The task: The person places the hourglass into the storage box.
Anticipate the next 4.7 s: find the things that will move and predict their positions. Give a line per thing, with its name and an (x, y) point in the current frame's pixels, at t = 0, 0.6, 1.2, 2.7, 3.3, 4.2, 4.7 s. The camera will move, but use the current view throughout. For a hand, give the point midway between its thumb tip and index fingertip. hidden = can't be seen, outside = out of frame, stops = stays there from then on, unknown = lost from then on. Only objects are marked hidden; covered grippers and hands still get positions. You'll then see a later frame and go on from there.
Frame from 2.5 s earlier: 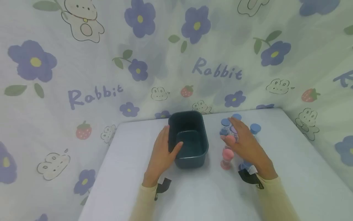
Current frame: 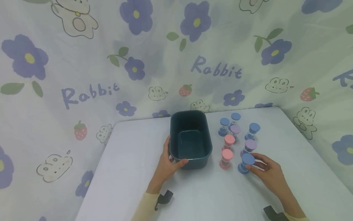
blue hourglass: (246, 164) (246, 164) (249, 157) (215, 122) (203, 117) (186, 116) (182, 119)
right hand: (244, 161) (245, 161) (250, 156) (213, 115) (199, 111) (180, 110) (176, 112)

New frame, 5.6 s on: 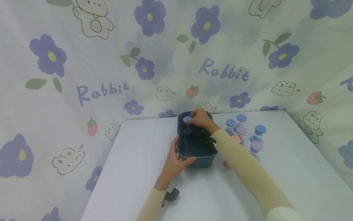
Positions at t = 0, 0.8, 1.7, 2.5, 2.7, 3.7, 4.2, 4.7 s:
right hand: (182, 120) (183, 123) (183, 125) (198, 112) (207, 113) (258, 132) (263, 142) (260, 147)

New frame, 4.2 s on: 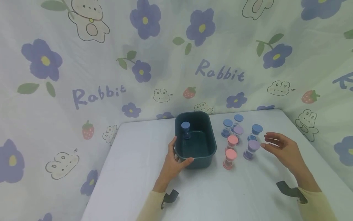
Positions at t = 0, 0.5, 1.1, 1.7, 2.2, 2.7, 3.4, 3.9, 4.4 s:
purple hourglass: (252, 150) (252, 150) (252, 150) (251, 148) (250, 147) (253, 146) (251, 132) (239, 125) (221, 124)
right hand: (259, 140) (257, 146) (252, 147) (251, 147) (250, 146) (253, 144) (252, 130) (239, 122) (219, 118)

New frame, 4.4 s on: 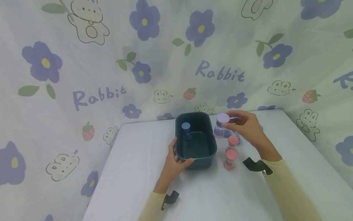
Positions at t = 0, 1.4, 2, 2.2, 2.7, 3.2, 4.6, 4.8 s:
purple hourglass: (221, 125) (193, 132) (189, 134) (189, 135) (189, 134) (187, 135) (185, 140) (185, 140)
right hand: (219, 119) (187, 127) (182, 130) (182, 130) (182, 130) (181, 131) (181, 136) (181, 137)

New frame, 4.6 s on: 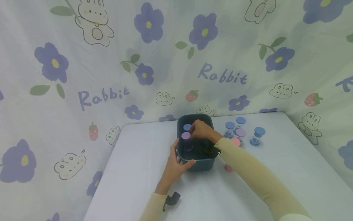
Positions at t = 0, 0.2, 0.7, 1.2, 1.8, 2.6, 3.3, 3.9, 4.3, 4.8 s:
pink hourglass: (229, 168) (229, 168) (229, 168) (229, 168) (229, 168) (229, 168) (232, 160) (233, 159) (235, 153) (237, 142)
right hand: (183, 137) (183, 138) (186, 136) (206, 124) (231, 139) (233, 153) (229, 157) (229, 157) (232, 151) (233, 141)

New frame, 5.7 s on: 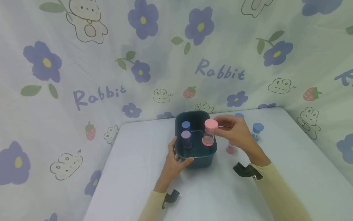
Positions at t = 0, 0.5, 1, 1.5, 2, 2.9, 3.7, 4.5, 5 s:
pink hourglass: (210, 132) (198, 134) (192, 139) (190, 143) (188, 145) stops
right hand: (206, 126) (193, 130) (187, 134) (184, 139) (181, 142) (180, 145) (181, 144) stops

